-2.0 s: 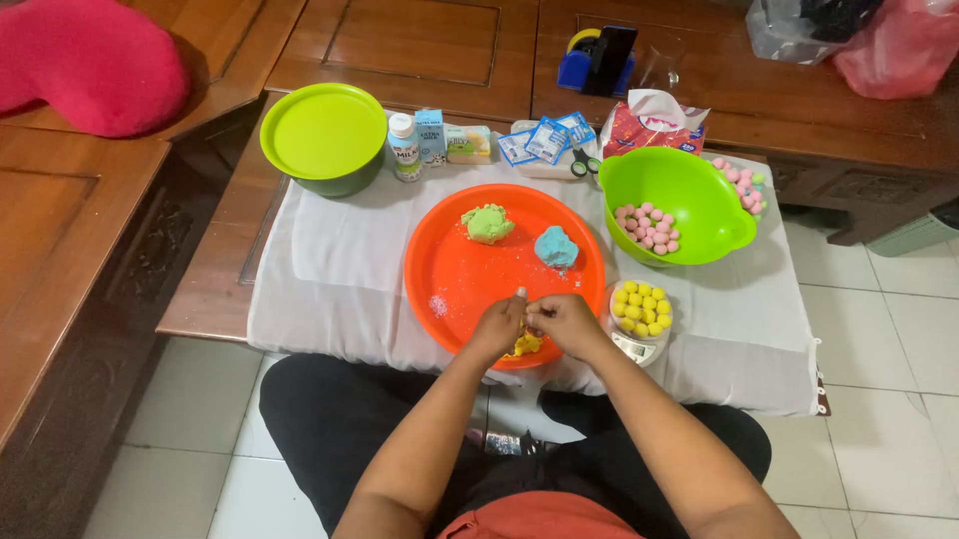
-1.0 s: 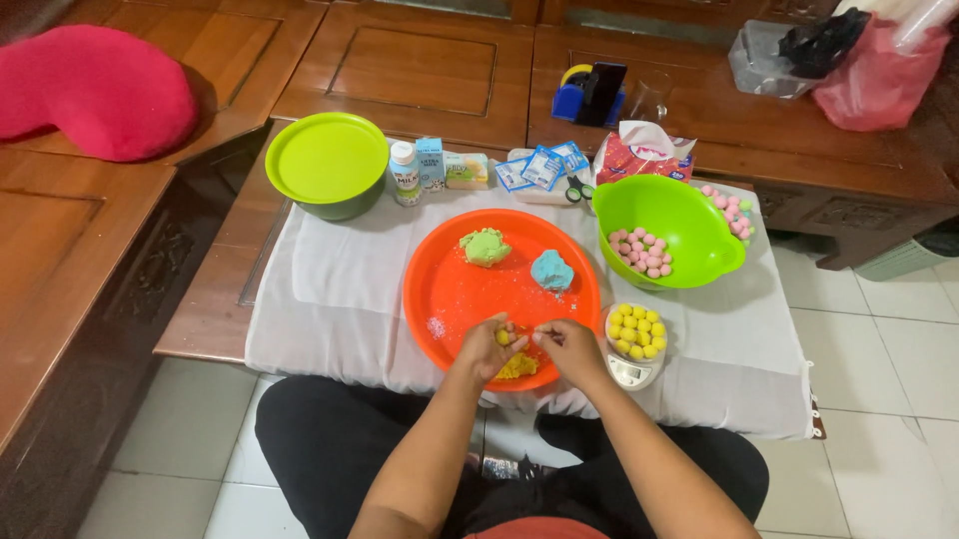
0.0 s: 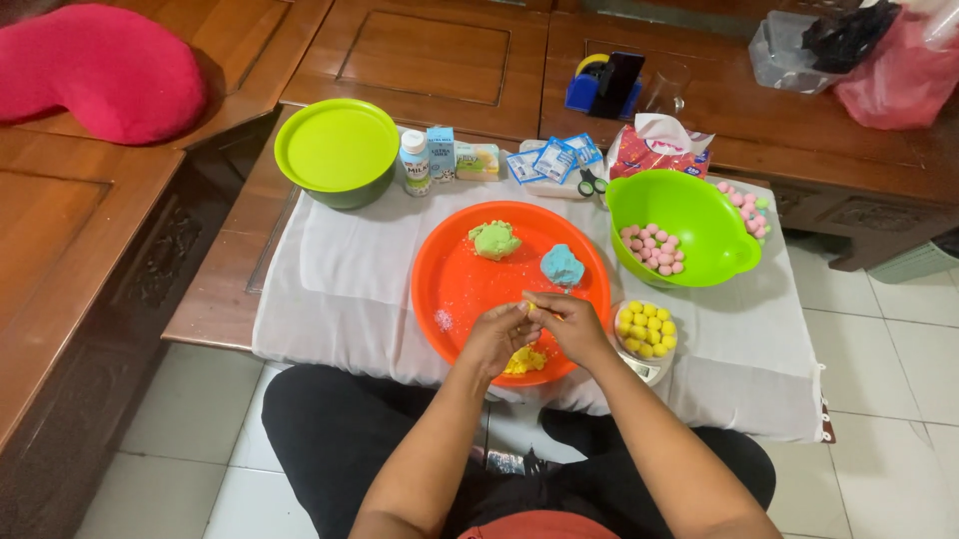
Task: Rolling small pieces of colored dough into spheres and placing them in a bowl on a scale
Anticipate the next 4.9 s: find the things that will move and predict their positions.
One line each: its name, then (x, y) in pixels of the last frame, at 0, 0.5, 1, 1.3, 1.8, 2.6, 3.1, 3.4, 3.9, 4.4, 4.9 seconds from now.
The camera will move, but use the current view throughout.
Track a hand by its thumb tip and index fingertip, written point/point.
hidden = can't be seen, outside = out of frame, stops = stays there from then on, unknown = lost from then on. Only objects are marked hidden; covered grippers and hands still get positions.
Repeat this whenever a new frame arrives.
left hand: (526, 303)/(528, 311) (520, 293)/(526, 308) (524, 289)/(532, 305) (512, 284)/(528, 305) (524, 294)/(526, 303) (527, 294)/(530, 309) (530, 292)/(531, 304) (528, 286)/(532, 301) (529, 291)/(528, 306) (531, 292)/(533, 303) (524, 283)/(533, 301)
right hand: (528, 316)/(526, 300) (523, 310)/(520, 297) (525, 306)/(524, 294) (530, 304)/(531, 285) (532, 306)/(530, 289) (531, 308)/(529, 299) (537, 300)/(534, 290) (535, 297)/(532, 287) (528, 305)/(531, 293) stops

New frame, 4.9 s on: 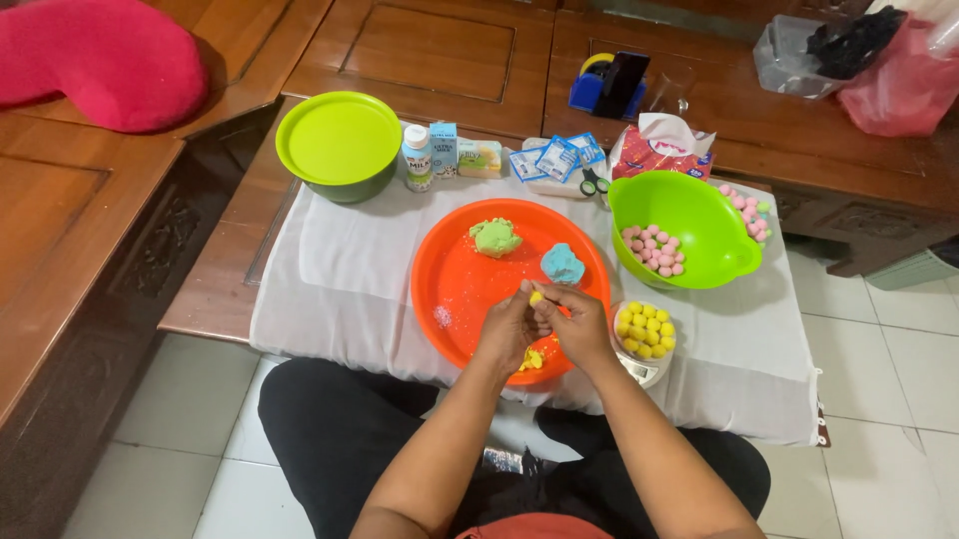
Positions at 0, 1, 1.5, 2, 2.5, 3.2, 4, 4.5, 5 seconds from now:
yellow dough ball: (536, 298) (536, 302) (541, 301) (539, 302) (540, 301) (541, 302) (666, 315) (672, 330) (672, 330)
left hand: (528, 284)/(537, 303) (528, 281)/(538, 303) (535, 292)/(539, 304) (529, 285)/(541, 303) (536, 293)/(541, 306) (537, 287)/(540, 304) (511, 306)/(510, 315) (504, 310)/(490, 326) (518, 310)/(502, 333)
right hand: (534, 304)/(535, 288) (530, 314)/(535, 288) (541, 306)/(541, 293) (536, 307)/(540, 290) (538, 305)/(539, 296) (544, 306)/(543, 292) (656, 347)/(656, 324) (673, 334)/(672, 314) (540, 367)/(535, 346)

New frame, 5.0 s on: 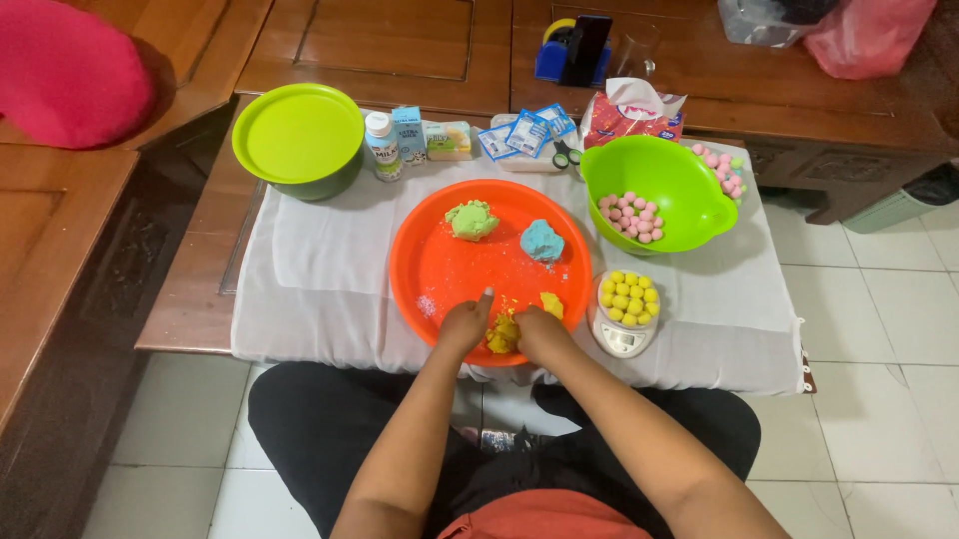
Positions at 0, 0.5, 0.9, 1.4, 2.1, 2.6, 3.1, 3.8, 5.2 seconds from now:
yellow dough ball: hidden (505, 323) (507, 305) (496, 312) (478, 302) (485, 308) (487, 302) hidden hidden
left hand: (493, 290)/(481, 315) (492, 294)/(481, 322) (473, 270)/(511, 289) (482, 276)/(497, 295) (471, 288)/(483, 290) (484, 291)/(490, 286) (485, 284)/(493, 281) (494, 280)/(499, 302) (469, 279)/(482, 289)
right hand: (523, 344)/(517, 323) (520, 339)/(519, 335) (512, 310)/(512, 305) (517, 299)/(510, 294) (518, 338)/(513, 333) (515, 316)/(514, 309) (514, 305)/(521, 309) (516, 298)/(518, 280) (508, 299)/(518, 275)

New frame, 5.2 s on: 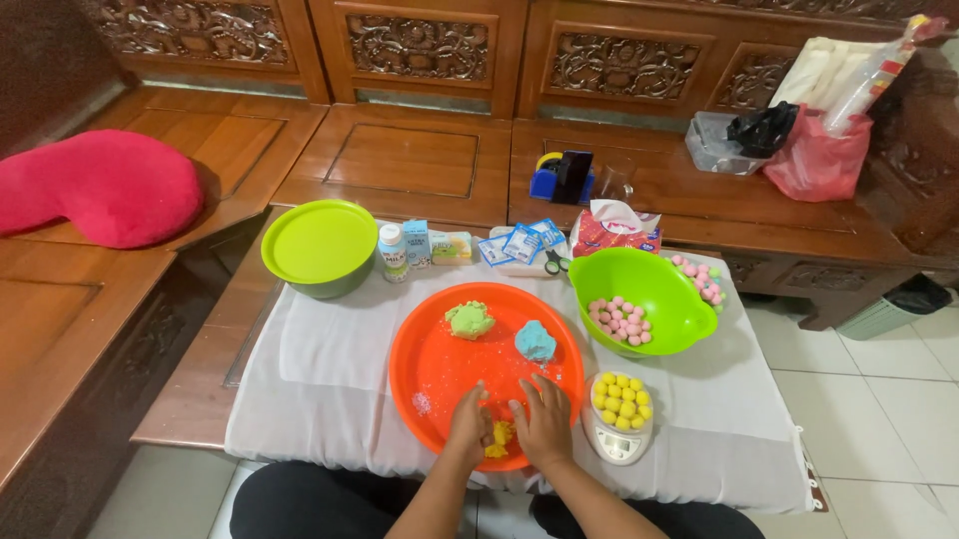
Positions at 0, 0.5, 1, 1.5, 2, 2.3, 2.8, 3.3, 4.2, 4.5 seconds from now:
yellow dough ball: hidden hidden (489, 417) (485, 413) (489, 416) (488, 421) (489, 400) (506, 404) (489, 404) (483, 404)
left hand: (475, 383)/(488, 394) (474, 388)/(486, 410) (491, 407)/(492, 390) (478, 395)/(485, 391) (487, 398)/(496, 400) (489, 410)/(488, 388) (484, 381)/(492, 381) (498, 375)/(512, 404) (490, 398)/(490, 381) (476, 384)/(481, 387)
right hand: (513, 404)/(523, 380) (512, 405)/(523, 382) (512, 405)/(522, 383) (513, 405)/(523, 384) (512, 405)/(523, 384) (511, 405)/(524, 384) (525, 396)/(529, 379) (509, 414)/(509, 399) (518, 431)/(523, 431) (514, 434)/(518, 432)

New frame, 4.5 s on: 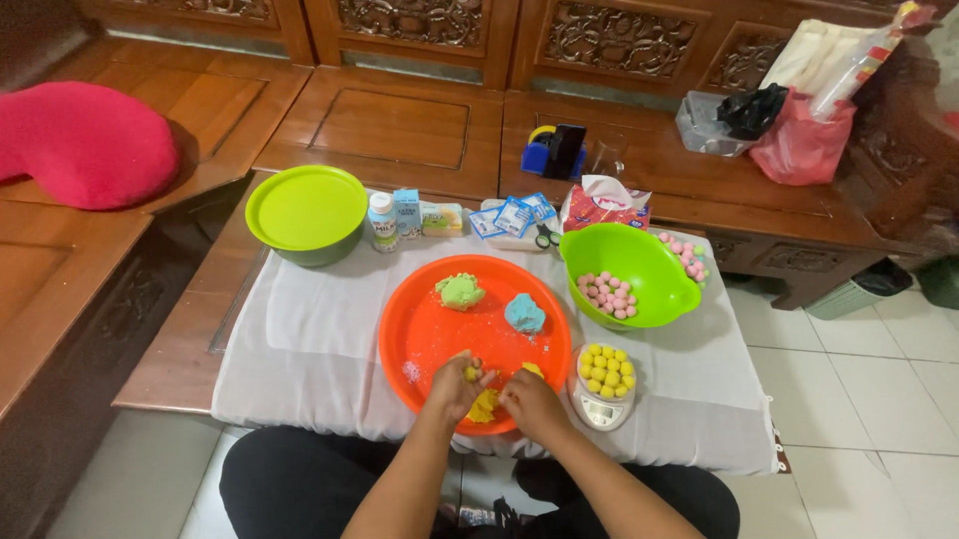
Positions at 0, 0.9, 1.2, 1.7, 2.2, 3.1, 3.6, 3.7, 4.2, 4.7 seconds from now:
yellow dough ball: (472, 373) (475, 377) (476, 378) (500, 363) (499, 354) stops
left hand: (466, 353)/(471, 357) (481, 363)/(481, 349) (472, 360)/(478, 354) (486, 336)/(507, 354) (493, 349)/(498, 359) (498, 349)/(504, 363) (492, 343)/(503, 360) (495, 347)/(505, 363) (489, 339)/(503, 356) (497, 345)/(505, 358)
right hand: (503, 402)/(506, 400) (508, 395)/(502, 386) (508, 386)/(504, 377) (499, 378)/(495, 345) (503, 363)/(500, 347) (502, 360)/(502, 342) (496, 363)/(495, 349) (501, 364)/(500, 350) (501, 349)/(500, 338) (506, 358)/(504, 343)

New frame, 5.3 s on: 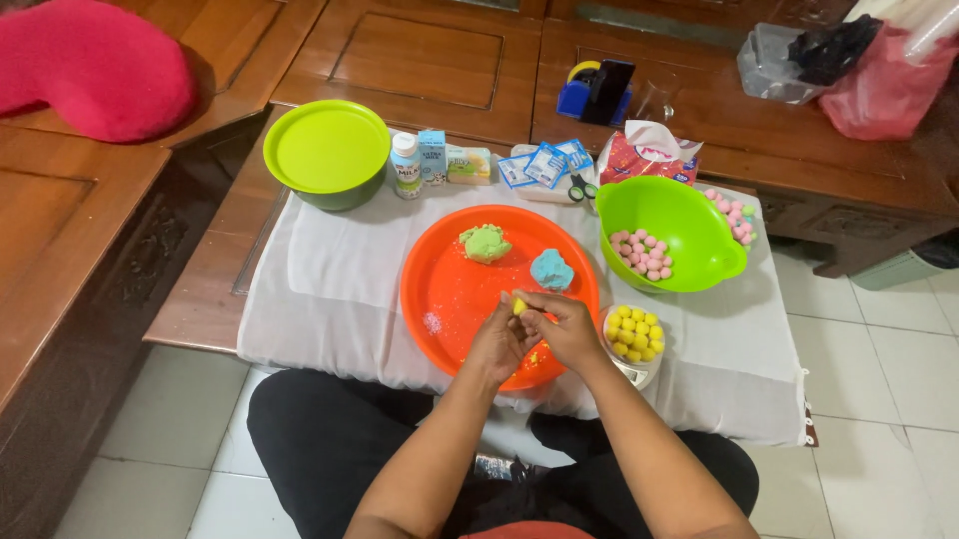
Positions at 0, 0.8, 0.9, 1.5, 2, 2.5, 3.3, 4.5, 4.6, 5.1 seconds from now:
yellow dough ball: (520, 305) (659, 328) stops
small piece of yellow dough: hidden hidden hidden (510, 351) (509, 349) (461, 326) (489, 338) hidden hidden (488, 328)
left hand: (504, 290)/(524, 308) (490, 311)/(487, 322) (487, 312)/(485, 323) (506, 317)/(491, 345) (488, 301)/(505, 325) (445, 298)/(459, 330) (487, 310)/(497, 328) (494, 319)/(502, 325) (495, 317)/(500, 323) (483, 306)/(499, 315)
right hand: (518, 312)/(516, 296) (659, 342)/(666, 327) (660, 341)/(666, 328) (521, 362)/(517, 346) (517, 358)/(510, 342) (492, 337)/(489, 324) (507, 331)/(511, 340) (516, 335)/(516, 332) stops

